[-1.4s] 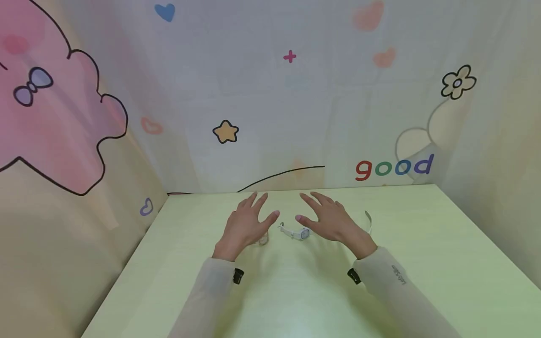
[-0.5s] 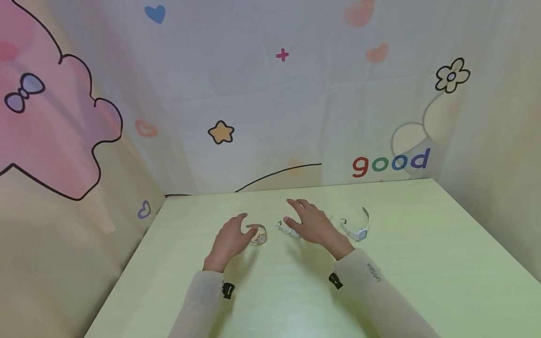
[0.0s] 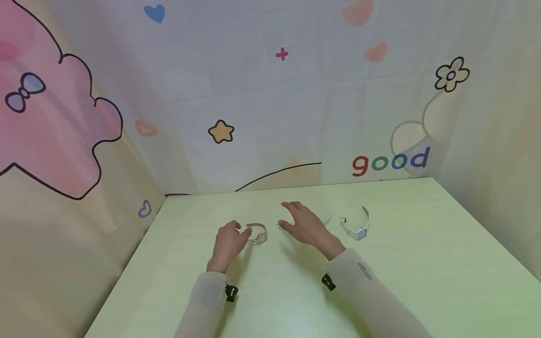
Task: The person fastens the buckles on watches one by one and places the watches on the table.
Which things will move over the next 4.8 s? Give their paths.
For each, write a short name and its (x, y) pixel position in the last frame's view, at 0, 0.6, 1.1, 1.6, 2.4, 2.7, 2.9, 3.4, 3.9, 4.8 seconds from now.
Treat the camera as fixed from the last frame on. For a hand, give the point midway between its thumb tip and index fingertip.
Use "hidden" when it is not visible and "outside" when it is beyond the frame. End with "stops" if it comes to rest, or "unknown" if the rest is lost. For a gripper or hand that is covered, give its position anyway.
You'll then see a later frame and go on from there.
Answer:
round rose-gold watch with white strap: (260, 236) (260, 236) (260, 236) (261, 236) (259, 238) (258, 240) (258, 240) (258, 237) (260, 229) (267, 221)
left hand: (251, 224) (253, 234) (252, 236) (252, 236) (253, 238) (254, 236) (255, 236) (256, 228) (256, 217) (265, 206)
right hand: (283, 209) (277, 213) (272, 221) (270, 225) (270, 229) (271, 230) (272, 230) (267, 226) (268, 218) (276, 206)

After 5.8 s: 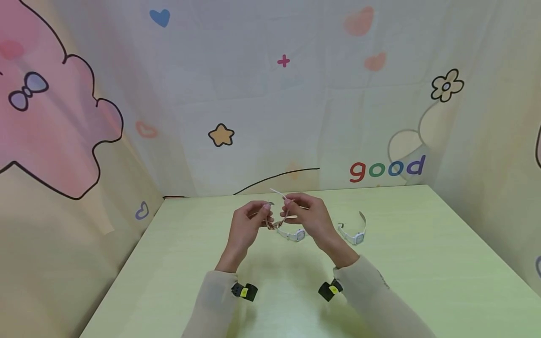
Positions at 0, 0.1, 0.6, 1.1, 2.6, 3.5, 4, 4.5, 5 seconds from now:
round rose-gold watch with white strap: (276, 221) (278, 221) (284, 218) (284, 217) (286, 220) stops
left hand: (273, 202) (274, 203) (277, 199) (276, 197) (289, 203) (289, 202) (290, 202) (293, 201) (294, 204)
right hand: (286, 199) (287, 198) (295, 200) (296, 202) (297, 205) (294, 210) stops

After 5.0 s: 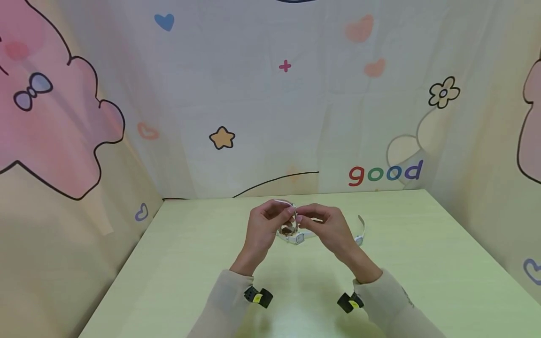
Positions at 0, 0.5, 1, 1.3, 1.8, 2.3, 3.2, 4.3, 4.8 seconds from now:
round rose-gold watch with white strap: (289, 223) (288, 221) (292, 221) (295, 222) (299, 219) (300, 217) (304, 216) stops
left hand: (295, 206) (295, 207) (300, 210) (302, 210) (304, 209) stops
right hand: (297, 213) (299, 210) (302, 210) (303, 210) (307, 206) (308, 204) stops

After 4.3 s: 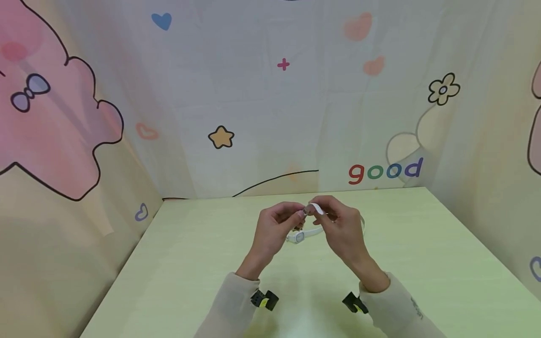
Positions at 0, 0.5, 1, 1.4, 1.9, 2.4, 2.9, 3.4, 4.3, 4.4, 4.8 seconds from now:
round rose-gold watch with white strap: (305, 214) (305, 214) (304, 215) (303, 215) (296, 221) stops
right hand: (311, 205) (311, 204) (310, 205) (309, 208) (303, 211) stops

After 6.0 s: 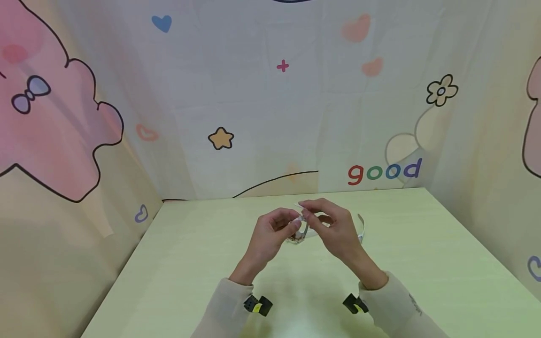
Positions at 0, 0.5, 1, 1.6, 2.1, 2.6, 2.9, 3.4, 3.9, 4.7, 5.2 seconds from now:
round rose-gold watch with white strap: (300, 225) (301, 225) (294, 221) (292, 220) (292, 219) (291, 220) (292, 220) (293, 219) (293, 220) (294, 216) (293, 215)
left hand: (302, 217) (302, 217) (297, 214) (295, 211) (296, 211) (295, 211) (296, 210) (296, 209) (296, 208) (295, 208) (290, 209)

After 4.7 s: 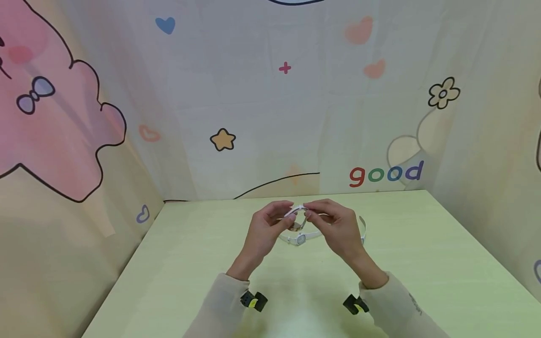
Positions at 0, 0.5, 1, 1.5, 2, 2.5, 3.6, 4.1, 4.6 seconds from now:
right hand: (306, 207) (305, 208) (300, 210) (299, 212) (301, 211) (303, 211) (300, 211) stops

